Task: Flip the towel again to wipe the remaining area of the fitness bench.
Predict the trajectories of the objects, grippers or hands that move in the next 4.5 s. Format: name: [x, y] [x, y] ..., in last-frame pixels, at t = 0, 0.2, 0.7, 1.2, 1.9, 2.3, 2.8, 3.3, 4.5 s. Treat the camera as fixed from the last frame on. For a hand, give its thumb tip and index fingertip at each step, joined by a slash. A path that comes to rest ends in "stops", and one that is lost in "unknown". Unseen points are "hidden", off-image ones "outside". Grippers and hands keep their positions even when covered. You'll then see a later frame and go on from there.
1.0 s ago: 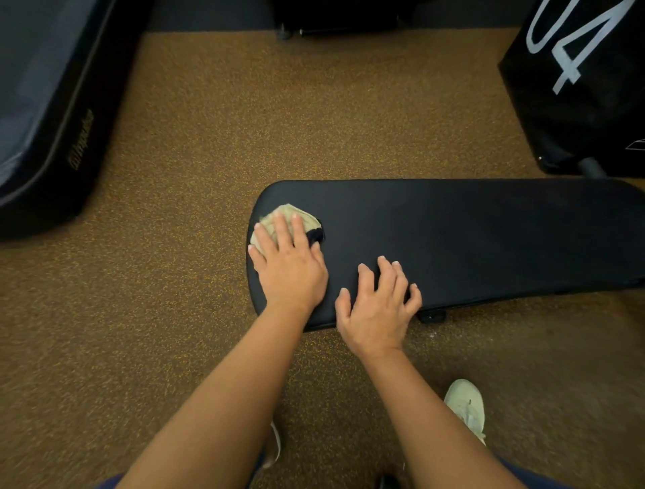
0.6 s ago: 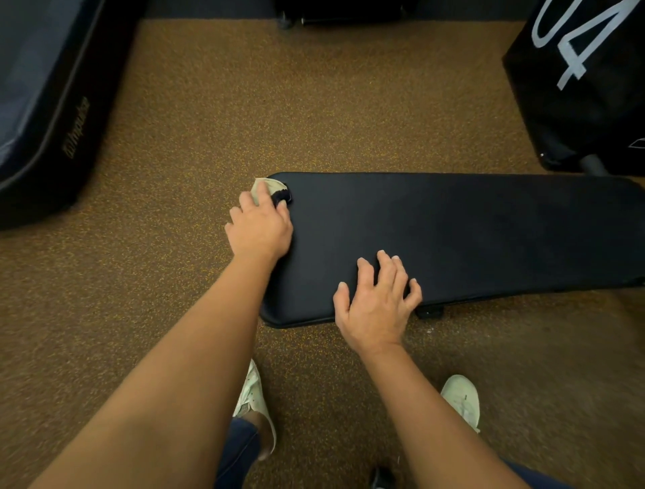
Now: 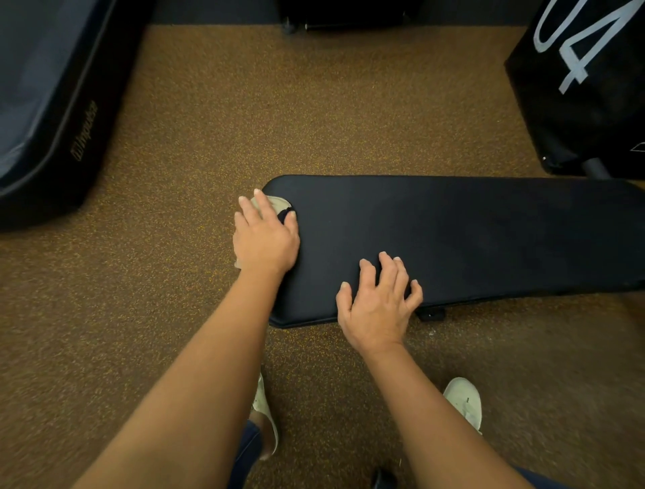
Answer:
beige, navy and blue towel: [270, 211] [273, 224] [263, 244] [277, 277] [289, 280] [305, 289] [292, 291] [306, 281] [336, 275]
left hand: [292, 216]/[256, 194] [295, 232]/[260, 215] [276, 248]/[242, 235] [299, 288]/[275, 268] [326, 280]/[307, 255] [328, 317]/[316, 275] [328, 325]/[311, 279] [345, 289]/[326, 253] [309, 268]/[307, 244]
right hand: [347, 285]/[366, 267] [347, 285]/[366, 267] [347, 286]/[367, 267] [354, 289]/[368, 262] [359, 293]/[368, 264] [374, 295]/[374, 265] [375, 295]/[373, 267] [374, 296]/[374, 266] [318, 298]/[315, 271]

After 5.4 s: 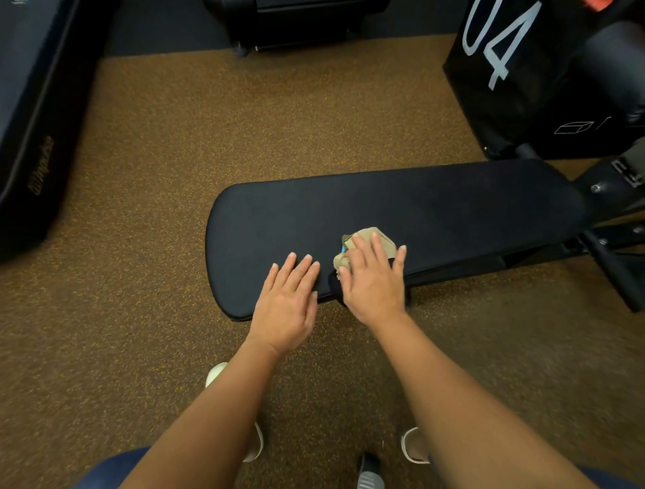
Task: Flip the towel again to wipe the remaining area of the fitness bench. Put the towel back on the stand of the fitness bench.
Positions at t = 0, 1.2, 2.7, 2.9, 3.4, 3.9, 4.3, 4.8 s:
beige, navy and blue towel: [367, 252] [400, 236] [416, 260] [455, 224] [541, 180] [633, 155] outside outside
left hand: [314, 292]/[313, 265] [321, 287]/[318, 267] [395, 261]/[393, 244] [442, 229]/[442, 209] [534, 177]/[528, 165] [614, 130]/[629, 121] outside outside
right hand: [344, 266]/[349, 253] [381, 246]/[383, 229] [426, 248]/[417, 241] [478, 202]/[462, 206] [542, 159]/[548, 150] outside outside outside

